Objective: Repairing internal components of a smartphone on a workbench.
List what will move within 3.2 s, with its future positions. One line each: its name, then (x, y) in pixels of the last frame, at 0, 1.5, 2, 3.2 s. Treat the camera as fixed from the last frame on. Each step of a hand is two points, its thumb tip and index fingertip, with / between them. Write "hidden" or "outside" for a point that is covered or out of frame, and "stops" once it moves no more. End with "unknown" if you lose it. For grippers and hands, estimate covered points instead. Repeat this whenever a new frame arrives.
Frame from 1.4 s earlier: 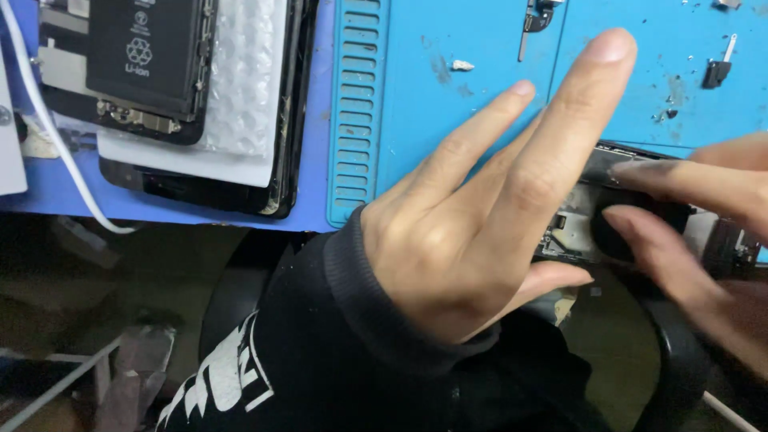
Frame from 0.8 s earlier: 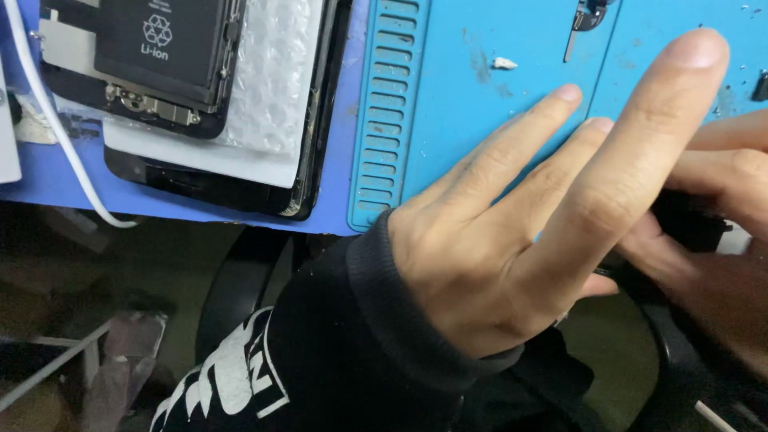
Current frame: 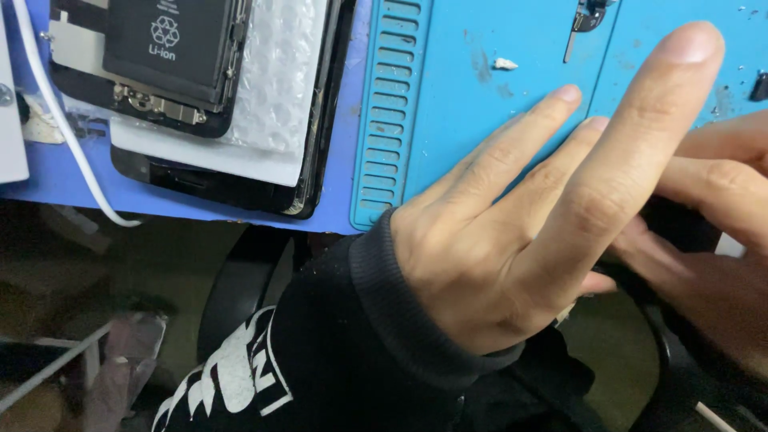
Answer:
opened smartphone chassis with logic board: (684, 226) (644, 249) (723, 249) (672, 231)
left hand: (554, 274)/(612, 141) (608, 316)/(686, 72) (655, 313)/outside (632, 297)/(722, 69)
right hand: (591, 212)/(617, 159) (631, 229)/(669, 199) (702, 232)/(760, 200) (644, 219)/(696, 196)

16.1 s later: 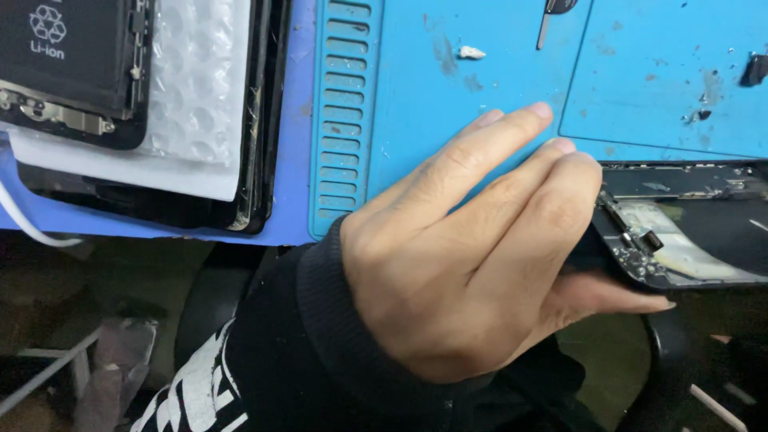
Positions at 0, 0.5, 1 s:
opened smartphone chassis with logic board: (690, 224) (676, 226) (673, 219)
left hand: (611, 299)/(559, 176) (542, 254)/(574, 184) (590, 299)/(585, 173)

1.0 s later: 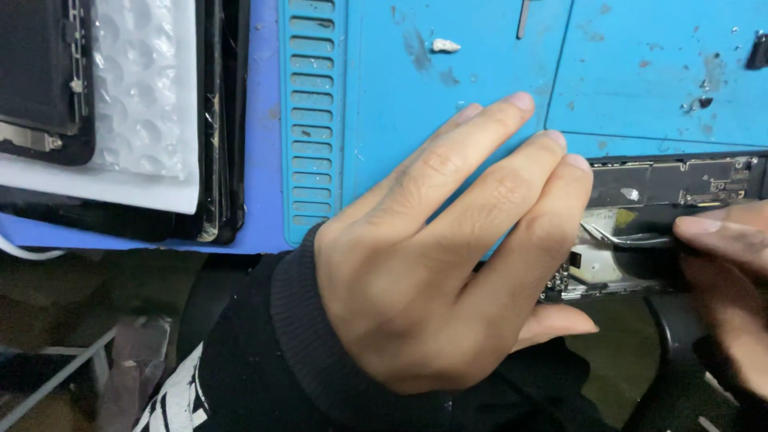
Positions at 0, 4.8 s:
opened smartphone chassis with logic board: (658, 223) (629, 230)
left hand: (570, 309)/(559, 173) (524, 286)/(518, 224)
right hand: (697, 262)/(691, 236) (678, 248)/(683, 223)

